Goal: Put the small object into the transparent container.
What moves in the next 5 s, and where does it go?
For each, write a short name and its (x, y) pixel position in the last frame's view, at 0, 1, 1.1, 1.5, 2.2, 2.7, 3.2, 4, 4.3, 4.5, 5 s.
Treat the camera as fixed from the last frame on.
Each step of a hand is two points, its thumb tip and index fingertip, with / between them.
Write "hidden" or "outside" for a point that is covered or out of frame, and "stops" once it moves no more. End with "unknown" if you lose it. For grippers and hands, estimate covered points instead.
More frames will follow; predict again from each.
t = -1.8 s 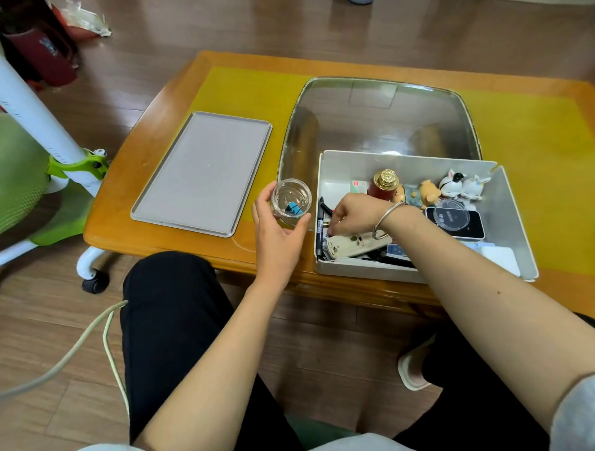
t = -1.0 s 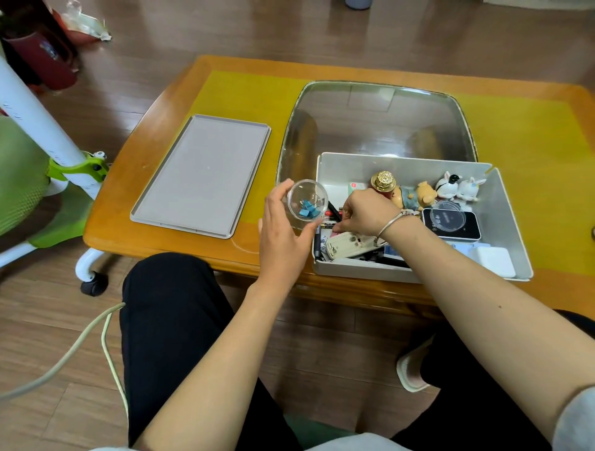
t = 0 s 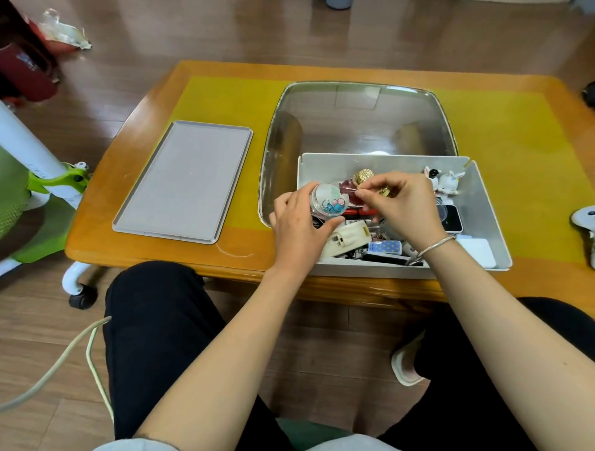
small transparent round container: (328, 203) (329, 204) (329, 205) (329, 205) (321, 195) (320, 192) (319, 192) (275, 198) (280, 200) stops
yellow binder clip: hidden (367, 186) (369, 188) (342, 187) (320, 196) (319, 193) (319, 194) (268, 195) (273, 196) stops
blue and white eraser: (384, 247) (384, 247) (384, 247) (384, 247) (385, 248) (342, 220) stops
left hand: (343, 217)/(316, 184) (340, 221)/(316, 189) (341, 221)/(316, 189) (345, 222)/(319, 190) (336, 210)/(307, 179) (337, 207)/(306, 178) (335, 207)/(305, 178) (296, 209)/(260, 185) (299, 214)/(263, 186) stops
right hand: (359, 191)/(359, 191) (375, 191)/(353, 176) (373, 193)/(350, 173) (329, 196)/(337, 177) (393, 246)/(398, 237) (356, 226)/(355, 213) (371, 237)/(367, 240) (342, 206)/(350, 212) (332, 245)/(329, 245) (323, 243)/(320, 242) (309, 252)/(314, 249)

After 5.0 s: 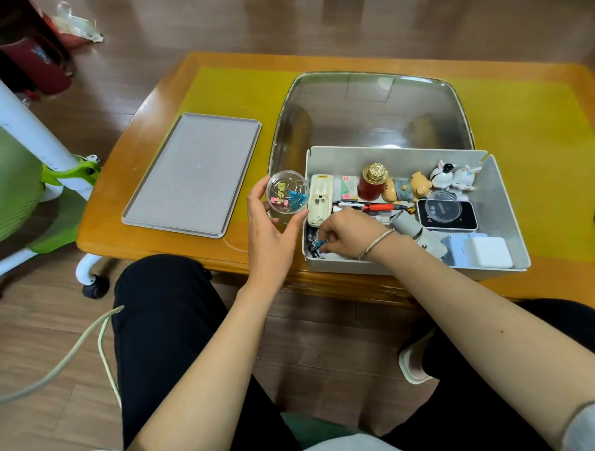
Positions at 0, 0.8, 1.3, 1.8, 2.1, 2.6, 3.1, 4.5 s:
small transparent round container: (286, 195) (329, 207) (324, 200) (306, 195) (304, 193) (300, 194) (307, 195) (369, 208)
teal binder clip: (319, 245) (346, 188) (329, 191) hidden hidden hidden hidden hidden
pink binder clip: hidden hidden hidden (377, 242) (387, 202) (290, 203) (300, 206) hidden
blue and pink binder clips: hidden (336, 245) (336, 245) (336, 245) (336, 245) (332, 243) (387, 204) (417, 211)
left hand: (306, 212)/(271, 177) (343, 226)/(315, 189) (341, 213)/(310, 183) (325, 210)/(293, 179) (323, 209)/(291, 174) (316, 212)/(286, 174) (324, 211)/(293, 176) (380, 227)/(359, 186)
right hand: (317, 248)/(322, 244) (351, 191)/(353, 187) (370, 183)/(368, 177) (372, 240)/(382, 243) (395, 191)/(391, 193) (327, 243)/(326, 239) (387, 195)/(388, 195) (419, 200)/(421, 201)

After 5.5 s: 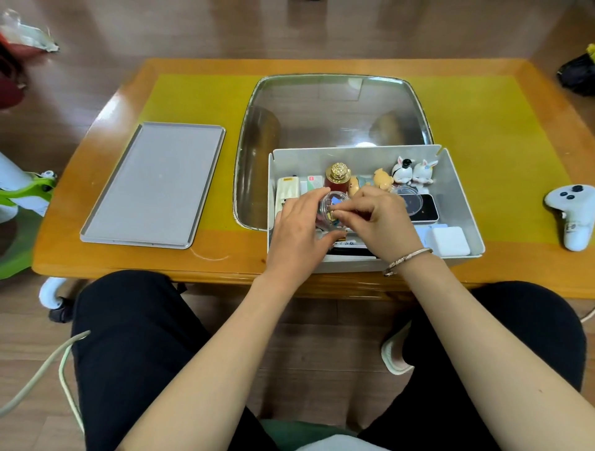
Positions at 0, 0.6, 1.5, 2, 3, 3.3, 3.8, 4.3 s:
small transparent round container: (331, 209) (334, 208) (330, 209) (330, 204) (326, 201) (308, 197) (314, 200) (317, 202)
blue and pink binder clips: (337, 202) (342, 206) (335, 206) (337, 204) (332, 200) (318, 195) hidden hidden
left hand: (346, 230)/(328, 189) (348, 227)/(328, 188) (347, 225)/(327, 189) (346, 221)/(321, 186) (341, 214)/(315, 176) (331, 213)/(305, 177) (324, 187)/(312, 180) (328, 206)/(323, 182)
right hand: (338, 211)/(336, 204) (344, 202)/(340, 192) (339, 191)/(327, 184) (350, 201)/(342, 182) (387, 187)/(374, 175) (409, 208)/(414, 193) (382, 217)/(405, 207) (397, 203)/(405, 208)

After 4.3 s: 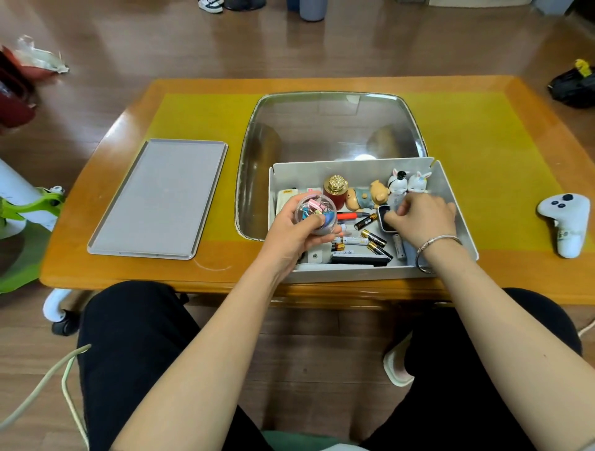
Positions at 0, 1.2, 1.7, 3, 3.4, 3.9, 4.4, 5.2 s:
small transparent round container: (316, 213) (317, 215) (319, 218) (341, 219) (344, 216) (327, 211) (330, 208) (332, 210)
clear round lid: (398, 206) (362, 220) (367, 220) (345, 219) (348, 216) (339, 216) stops
left hand: (327, 217)/(321, 194) (338, 210)/(323, 199) (319, 199)/(325, 200) (338, 214)/(342, 211) (336, 204)/(338, 216) (334, 196)/(317, 203) (323, 191)/(334, 190) (335, 213)/(330, 185)
right hand: (393, 213)/(401, 218) (364, 199)/(350, 197) (365, 201)/(362, 189) (352, 203)/(343, 207) (355, 197)/(344, 198) (325, 233)/(328, 188) (338, 220)/(335, 187) (342, 220)/(334, 198)

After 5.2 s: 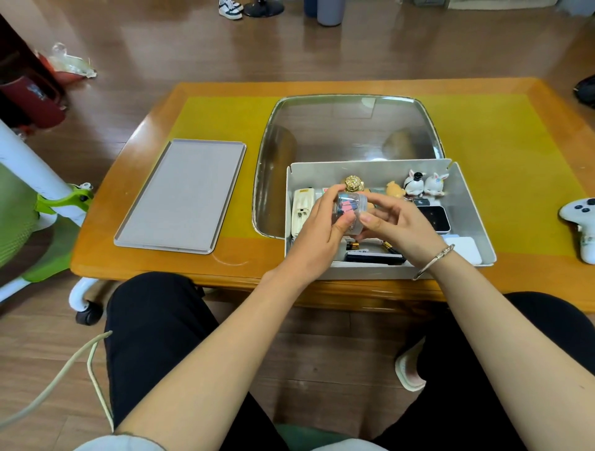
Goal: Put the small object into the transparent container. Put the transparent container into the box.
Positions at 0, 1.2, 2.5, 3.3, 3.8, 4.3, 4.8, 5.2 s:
small transparent round container: (349, 208) (249, 184) (308, 156) (307, 155) (306, 138) (284, 186) (286, 189) (288, 190)
clear round lid: (359, 208) (254, 182) (314, 154) (314, 153) (313, 135) (284, 184) (286, 187) (288, 187)
cream rectangular device: (302, 210) (298, 209) (348, 220) stops
bunch of black pens: hidden hidden (281, 190) (285, 189) (315, 195) (315, 214) (313, 217) (316, 224)
left hand: (352, 211)/(347, 183) (271, 189)/(261, 185) (329, 218)/(313, 210) (330, 218)/(313, 216) (333, 233)/(335, 217) (333, 237)/(334, 225) (325, 234)/(326, 223) (314, 218)/(316, 196)
right hand: (359, 217)/(350, 196) (289, 212)/(316, 209) (331, 180)/(337, 155) (332, 174)/(338, 154) (335, 155)/(342, 134) (307, 207)/(304, 184) (309, 204)/(307, 187) (350, 191)/(344, 190)

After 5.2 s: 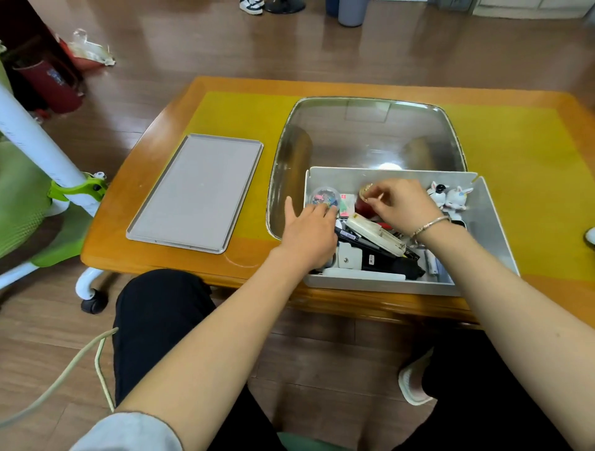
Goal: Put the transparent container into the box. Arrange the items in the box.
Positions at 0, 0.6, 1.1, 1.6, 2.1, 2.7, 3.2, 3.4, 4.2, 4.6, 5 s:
gray storage box: (407, 231) (405, 233) (396, 233) (371, 229) stops
cream rectangular device: (377, 234) (373, 230) (367, 232) (409, 213) (433, 230) stops
gray plastic gadget: (347, 257) (347, 257) (347, 257) (347, 257) (347, 257) (334, 257) (332, 255) (330, 249) (429, 206) (471, 188) (490, 185)
black rectangular device: (390, 264) (390, 264) (390, 264) (390, 264) (390, 264) (370, 260) (368, 263) (401, 235) (425, 245) (435, 244) (433, 222)
left hand: (332, 225)/(335, 203) (318, 231)/(309, 182) (300, 235)/(289, 192) (277, 225)/(270, 184) (279, 226)/(272, 185) (315, 249)/(313, 232) (307, 249)/(310, 225) (302, 240)/(308, 217) (390, 202)/(386, 187) (415, 239)/(405, 218) (408, 211)/(401, 217)
right hand: (371, 200)/(364, 198) (367, 243)/(367, 222) (361, 240)/(365, 215) (410, 228)/(406, 200) (369, 241)/(367, 227) (367, 258)/(374, 247) (371, 267)/(370, 251) (403, 239)/(403, 229) (409, 227)/(412, 180) (435, 208)/(452, 181) (439, 202)/(464, 179)

